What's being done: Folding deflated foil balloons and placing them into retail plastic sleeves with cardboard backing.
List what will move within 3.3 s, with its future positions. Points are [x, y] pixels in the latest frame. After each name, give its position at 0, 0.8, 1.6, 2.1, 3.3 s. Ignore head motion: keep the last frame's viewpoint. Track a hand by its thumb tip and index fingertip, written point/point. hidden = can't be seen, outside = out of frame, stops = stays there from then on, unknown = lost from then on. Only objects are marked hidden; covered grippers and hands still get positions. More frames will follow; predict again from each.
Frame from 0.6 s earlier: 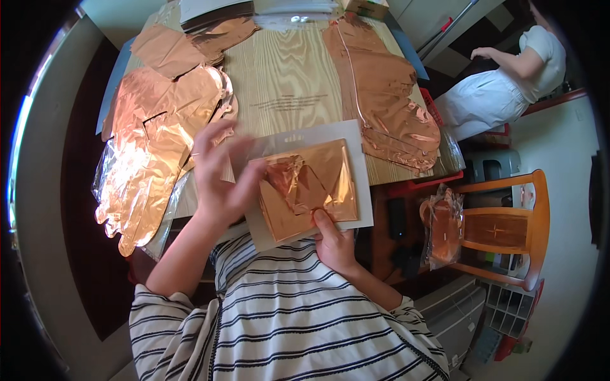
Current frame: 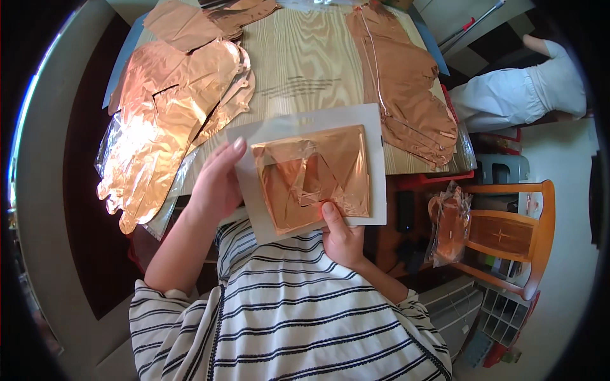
folded copper foil balloon on cardboard backing: [311, 177] [301, 179] [298, 219] [291, 193] [294, 170]
clear plastic sleeve with warning text: [294, 97] [292, 120] [298, 210] [290, 188] [293, 167]
left hand: [246, 149]/[268, 146] [261, 176]/[269, 162] [251, 252]/[258, 235] [263, 249]/[235, 194] [267, 230]/[246, 165]
right hand: [325, 207]/[324, 194] [319, 218]/[314, 205] [359, 226]/[343, 216] [335, 244]/[361, 187] [338, 212]/[347, 181]

